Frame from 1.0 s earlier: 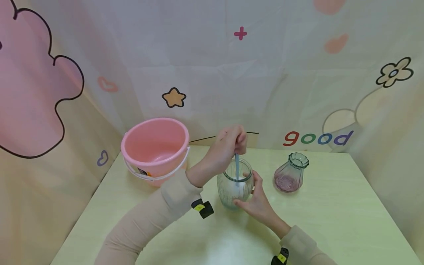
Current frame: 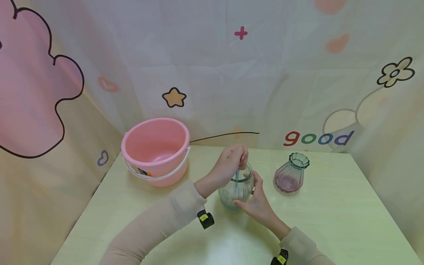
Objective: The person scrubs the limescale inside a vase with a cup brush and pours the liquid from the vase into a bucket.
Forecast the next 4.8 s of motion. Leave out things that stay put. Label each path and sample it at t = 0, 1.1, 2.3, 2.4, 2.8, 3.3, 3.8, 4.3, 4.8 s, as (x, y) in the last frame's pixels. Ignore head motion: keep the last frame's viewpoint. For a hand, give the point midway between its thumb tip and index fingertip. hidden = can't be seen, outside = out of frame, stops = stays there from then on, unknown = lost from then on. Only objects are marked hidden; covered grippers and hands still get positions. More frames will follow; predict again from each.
cup brush with blue handle and white sponge head: (237, 180) (240, 168) (236, 182) (236, 183) (236, 183) (236, 184) (236, 182) (238, 177) (239, 164)
left hand: (241, 153) (247, 137) (242, 160) (242, 160) (242, 160) (243, 160) (241, 157) (241, 146) (240, 133)
right hand: (241, 182) (241, 182) (242, 182) (242, 182) (245, 175) (241, 170) (239, 173) stops

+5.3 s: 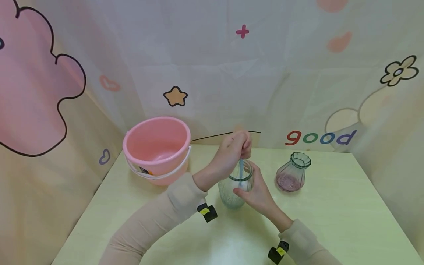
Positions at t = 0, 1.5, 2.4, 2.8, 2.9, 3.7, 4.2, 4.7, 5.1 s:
cup brush with blue handle and white sponge head: (241, 172) (240, 168) (238, 177) (237, 180) (237, 180) (236, 180) (237, 173) (239, 163) (240, 172)
left hand: (243, 142) (242, 138) (241, 149) (242, 155) (242, 154) (241, 155) (240, 144) (241, 132) (243, 141)

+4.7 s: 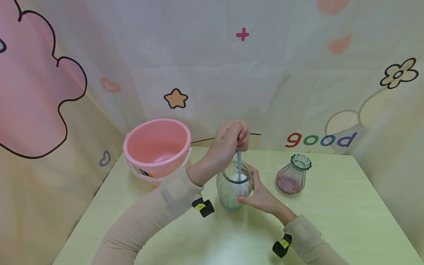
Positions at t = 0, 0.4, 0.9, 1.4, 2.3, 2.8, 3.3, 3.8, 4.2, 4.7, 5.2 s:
cup brush with blue handle and white sponge head: (239, 165) (240, 174) (237, 181) (237, 181) (237, 164) (238, 171) (234, 181) (235, 182) (235, 181) (236, 174) (237, 165)
left hand: (241, 134) (243, 144) (241, 154) (242, 154) (234, 134) (239, 144) (239, 155) (239, 156) (240, 156) (240, 146) (239, 134)

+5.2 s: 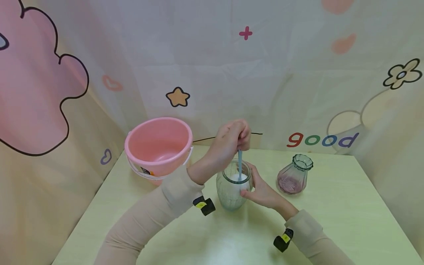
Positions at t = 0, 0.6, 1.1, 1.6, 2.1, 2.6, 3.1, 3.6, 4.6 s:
cup brush with blue handle and white sponge head: (240, 164) (243, 180) (242, 181) (242, 170) (242, 159) (241, 172) (238, 178) (238, 173) (239, 158)
left hand: (242, 134) (249, 153) (249, 155) (245, 142) (243, 129) (245, 143) (245, 151) (242, 145) (240, 130)

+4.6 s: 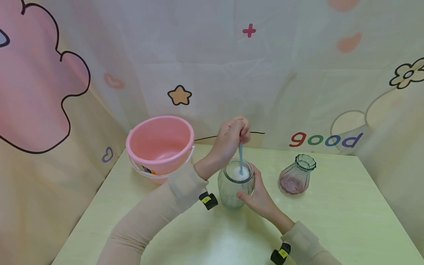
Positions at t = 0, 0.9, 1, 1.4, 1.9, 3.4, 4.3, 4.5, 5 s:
cup brush with blue handle and white sponge head: (241, 158) (237, 176) (236, 175) (236, 164) (234, 158) (231, 177) (239, 165) (240, 164) (241, 168)
left hand: (242, 130) (242, 149) (242, 148) (241, 137) (239, 132) (234, 149) (241, 134) (242, 132) (243, 136)

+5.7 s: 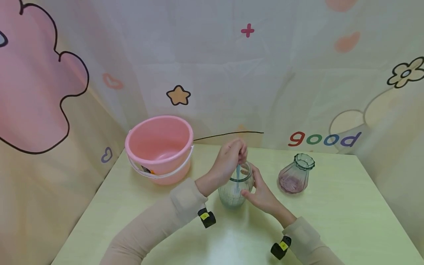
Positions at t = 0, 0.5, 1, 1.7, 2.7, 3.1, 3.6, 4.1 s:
cup brush with blue handle and white sponge head: (238, 177) (239, 181) (241, 169) (241, 167) (239, 180) (239, 180) (242, 167) (244, 163)
left hand: (242, 148) (245, 154) (244, 137) (241, 136) (246, 154) (245, 153) (244, 136) (247, 134)

